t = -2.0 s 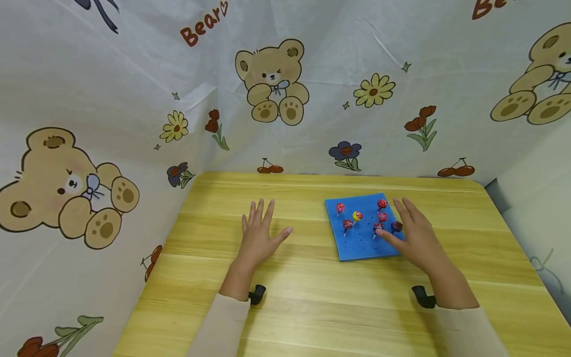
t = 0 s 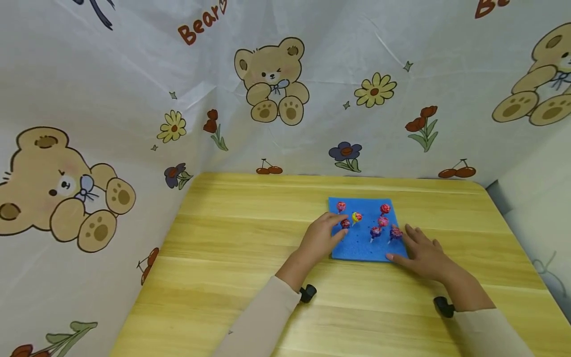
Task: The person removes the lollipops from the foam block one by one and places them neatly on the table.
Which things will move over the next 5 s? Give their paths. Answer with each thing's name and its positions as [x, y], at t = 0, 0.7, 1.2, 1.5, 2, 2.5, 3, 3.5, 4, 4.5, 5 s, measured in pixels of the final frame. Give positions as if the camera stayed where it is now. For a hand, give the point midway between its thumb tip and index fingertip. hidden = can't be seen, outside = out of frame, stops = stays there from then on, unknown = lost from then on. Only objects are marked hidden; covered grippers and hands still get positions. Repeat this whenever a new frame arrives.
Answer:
purple lollipop: [344, 225] [344, 225] [343, 225] [344, 225] [345, 224] [346, 223] [343, 221] [336, 219] [328, 220] [326, 226] [326, 230]
left hand: [352, 224] [351, 225] [351, 225] [352, 226] [352, 225] [354, 222] [351, 221] [343, 218] [335, 217] [333, 221] [333, 226]

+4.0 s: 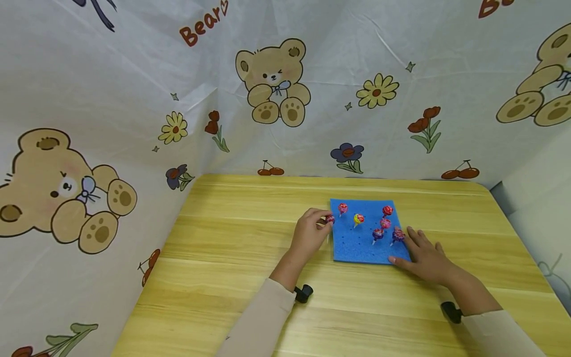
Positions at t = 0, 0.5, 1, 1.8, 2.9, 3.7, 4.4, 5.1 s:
purple lollipop: [330, 221] [328, 227] [328, 231] [328, 234] [327, 240] stops
left hand: [337, 218] [335, 223] [335, 228] [333, 231] [330, 223] [333, 216] [340, 210] [347, 208]

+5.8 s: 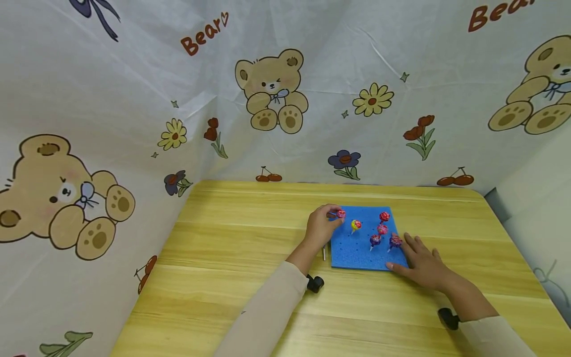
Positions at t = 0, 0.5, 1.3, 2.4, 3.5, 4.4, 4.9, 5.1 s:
pink lollipop: [341, 214] [341, 214] [340, 213] [340, 207] [324, 214] [316, 228] [314, 237] [315, 238]
left hand: [347, 215] [347, 214] [347, 213] [347, 207] [332, 212] [323, 226] [321, 235] [321, 237]

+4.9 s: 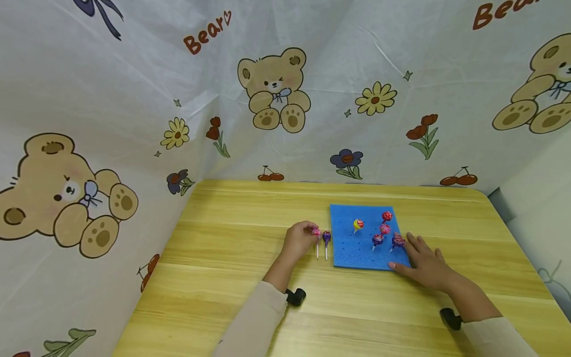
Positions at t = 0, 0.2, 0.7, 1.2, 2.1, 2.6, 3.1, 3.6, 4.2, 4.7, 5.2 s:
left hand: [323, 234] [324, 236] [324, 237] [324, 236] [322, 226] [328, 223] [339, 222] [352, 225] [362, 225] stops

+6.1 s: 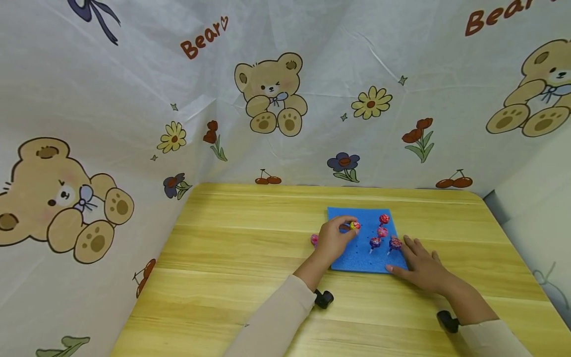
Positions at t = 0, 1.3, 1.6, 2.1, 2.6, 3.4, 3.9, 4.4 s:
yellow lollipop: [354, 227] [346, 224] [338, 224] [324, 225] [314, 229] [286, 205] stops
left hand: [363, 226] [355, 222] [347, 222] [333, 222] [320, 227] [304, 223] [291, 209] [288, 205]

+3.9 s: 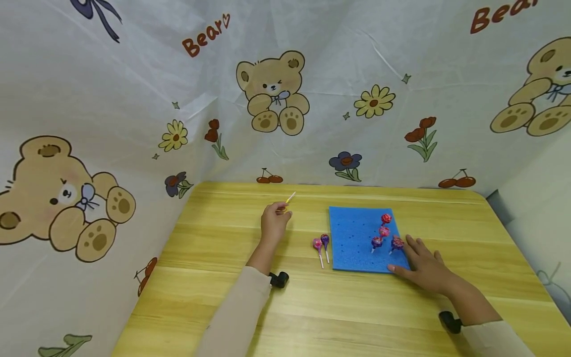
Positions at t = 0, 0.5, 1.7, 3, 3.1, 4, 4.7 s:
yellow lollipop: [287, 202] [284, 205] [283, 206] [306, 246] stops
left hand: [293, 209] [290, 204] [287, 206] [313, 245] stops

